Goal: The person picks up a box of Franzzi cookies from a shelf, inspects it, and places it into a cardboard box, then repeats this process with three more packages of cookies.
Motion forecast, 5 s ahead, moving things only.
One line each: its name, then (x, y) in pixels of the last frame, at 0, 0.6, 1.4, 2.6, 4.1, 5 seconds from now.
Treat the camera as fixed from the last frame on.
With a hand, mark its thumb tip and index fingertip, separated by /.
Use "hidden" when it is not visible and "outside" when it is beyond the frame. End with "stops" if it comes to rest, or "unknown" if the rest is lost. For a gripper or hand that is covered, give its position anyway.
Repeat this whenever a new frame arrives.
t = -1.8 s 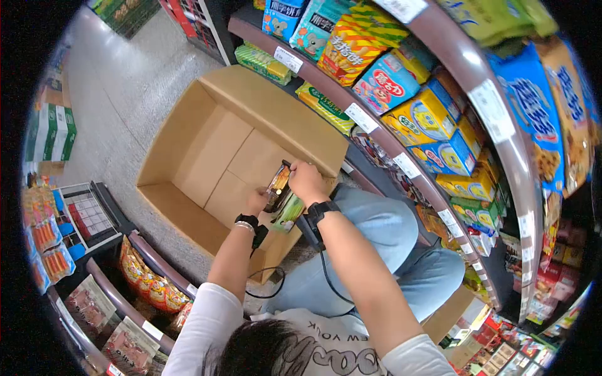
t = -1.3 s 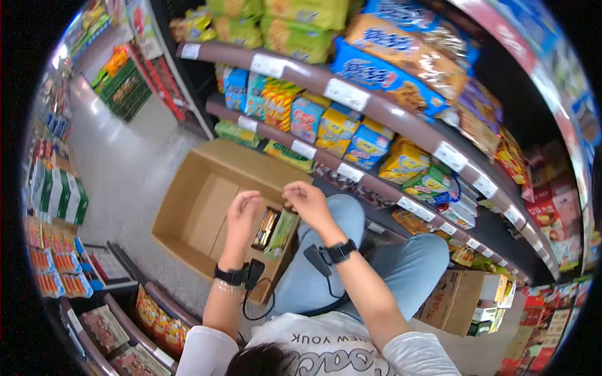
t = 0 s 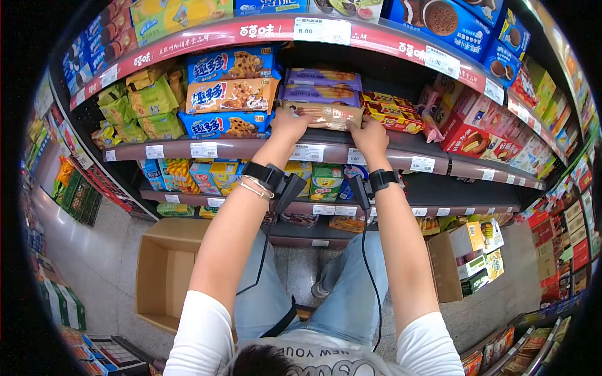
beige Franzzi cookie pack: (323, 117) (330, 133) (302, 218) (286, 222) (176, 256) (206, 275)
left hand: (304, 118)/(288, 111) (299, 134)/(283, 122) (266, 216)/(254, 206) (253, 220)/(262, 216) (179, 272)/(169, 254) (210, 290)/(211, 290)
right hand: (350, 123)/(362, 121) (366, 141)/(372, 137) (334, 224)/(335, 219) (336, 222)/(339, 211) (183, 253)/(184, 244) (207, 264)/(209, 258)

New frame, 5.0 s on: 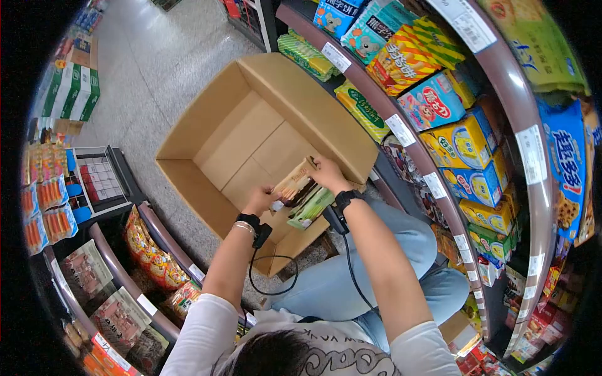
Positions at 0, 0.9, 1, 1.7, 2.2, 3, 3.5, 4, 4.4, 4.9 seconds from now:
beige Franzzi cookie pack: (293, 182) (303, 178) (303, 179) (316, 209) stops
purple Franzzi cookie pack: (574, 242) (574, 242) (574, 242) (574, 242) (574, 242) (574, 225) (573, 237) (541, 314) (476, 315) (471, 322)
left hand: (280, 194)/(279, 192) (290, 195)/(286, 191) (289, 195)/(285, 191) (453, 315)/(463, 298) (557, 296)/(570, 275) (573, 214)/(568, 202) (571, 221)/(567, 201) (543, 300)/(545, 292) (469, 308)/(471, 295) (467, 309)/(476, 280)
right hand: (307, 171)/(312, 162) (320, 174)/(322, 167) (321, 171)/(323, 163) (467, 289)/(472, 279) (551, 309)/(556, 301) (569, 250)/(567, 245) (570, 265)/(567, 261) (530, 335)/(535, 327) (478, 332)/(483, 322) (473, 344)/(491, 323)

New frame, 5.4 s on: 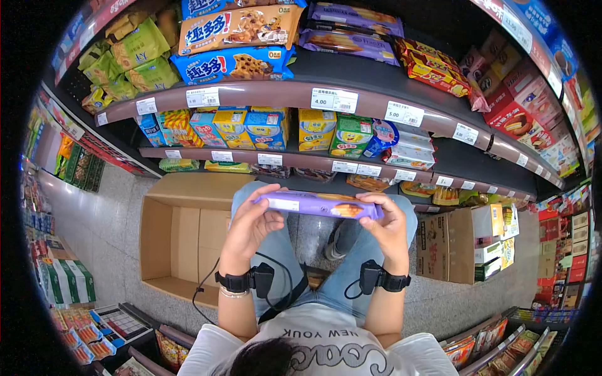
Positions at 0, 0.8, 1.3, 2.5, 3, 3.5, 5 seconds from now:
purple Franzzi cookie pack: (318, 204) (314, 206) (266, 194) (202, 242) (219, 240) (229, 239) (227, 232)
left hand: (266, 201)/(277, 187) (266, 193)/(276, 196) (249, 199)/(234, 178) (196, 258)/(200, 247) (217, 255)/(215, 251) (228, 255)/(224, 256) (181, 228)/(178, 222)
right hand: (356, 222)/(364, 199) (363, 203)/(360, 202) (283, 221)/(294, 204) (203, 220)/(204, 212) (215, 225)/(217, 217) (220, 232)/(223, 218) (171, 211)/(172, 208)

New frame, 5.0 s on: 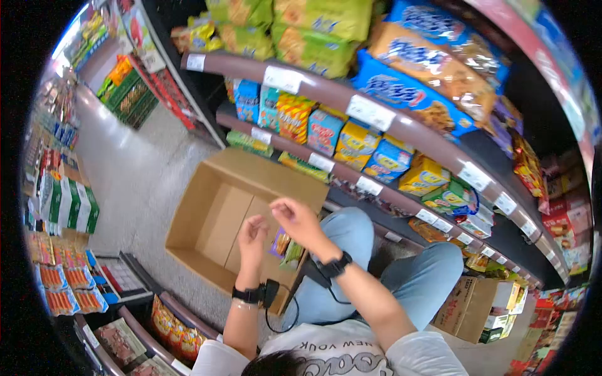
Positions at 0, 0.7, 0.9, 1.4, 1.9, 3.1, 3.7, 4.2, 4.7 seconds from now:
purple Franzzi cookie pack: (509, 113) (509, 113) (509, 113) (513, 108) (504, 107) (467, 252) (429, 267) (435, 256) (431, 256)
left hand: (265, 227)/(262, 218) (503, 205)/(504, 183) (516, 152)/(516, 132) (503, 104)/(491, 81) (491, 101)/(475, 78) (432, 265)/(428, 242) (435, 271)/(435, 252) (414, 245)/(410, 234) (405, 245)/(402, 233)
right hand: (275, 212)/(275, 208) (520, 212)/(520, 205) (534, 175)/(533, 166) (525, 129)/(529, 126) (522, 129)/(524, 127) (488, 259)/(497, 247) (431, 281)/(440, 261) (462, 270)/(474, 254) (463, 263)/(468, 252)

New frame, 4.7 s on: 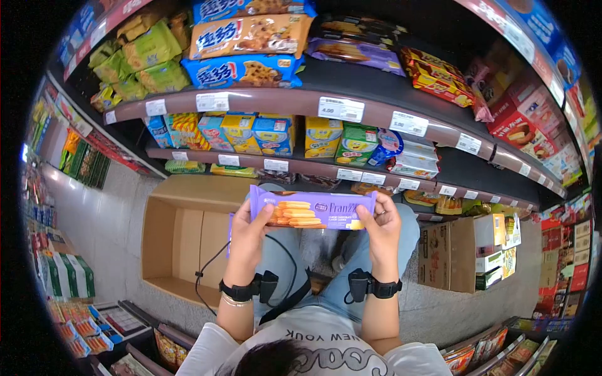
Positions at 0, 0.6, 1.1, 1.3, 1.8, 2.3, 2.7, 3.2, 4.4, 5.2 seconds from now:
purple Franzzi cookie pack: (312, 210) (192, 229) (207, 240) (216, 240) (226, 237) (228, 237) stops
left hand: (268, 205)/(270, 195) (173, 244)/(172, 237) (200, 253)/(203, 252) (214, 254)/(215, 255) (226, 256)/(223, 258) (234, 262)/(232, 260) (226, 259)/(228, 260) (226, 215)/(232, 209) (346, 54)/(321, 33) (335, 54)/(317, 43)
right hand: (358, 208)/(367, 193) (217, 208)/(216, 194) (214, 220)/(218, 215) (218, 223)/(223, 216) (225, 225)/(228, 216) (223, 222)/(225, 215) (196, 211)/(195, 208) (301, 194)/(301, 181) (387, 59)/(400, 55) (400, 68)/(410, 68)

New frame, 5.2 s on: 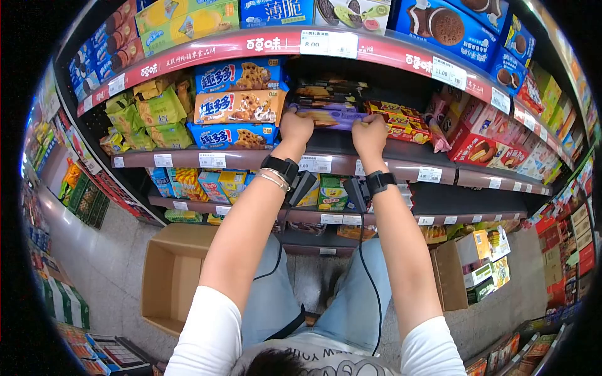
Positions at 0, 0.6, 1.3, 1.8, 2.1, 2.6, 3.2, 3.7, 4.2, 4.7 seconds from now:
purple Franzzi cookie pack: (331, 118) (312, 216) (303, 246) (285, 234) (284, 235) (289, 248) (267, 238) (225, 249) (192, 260) (206, 280)
left hand: (307, 117)/(293, 109) (281, 224)/(263, 202) (269, 249)/(256, 231) (296, 264)/(282, 235) (265, 244)/(270, 237) (250, 244)/(268, 245) (258, 258)/(253, 244) (225, 285)/(213, 254) (188, 294)/(181, 273) (204, 297)/(203, 295)
right hand: (358, 123)/(367, 121) (356, 222)/(372, 206) (334, 253)/(336, 240) (289, 267)/(292, 239) (303, 257)/(302, 244) (343, 236)/(333, 236) (288, 244)/(301, 223) (233, 240)/(241, 223) (194, 257)/(203, 239) (208, 256)/(211, 257)

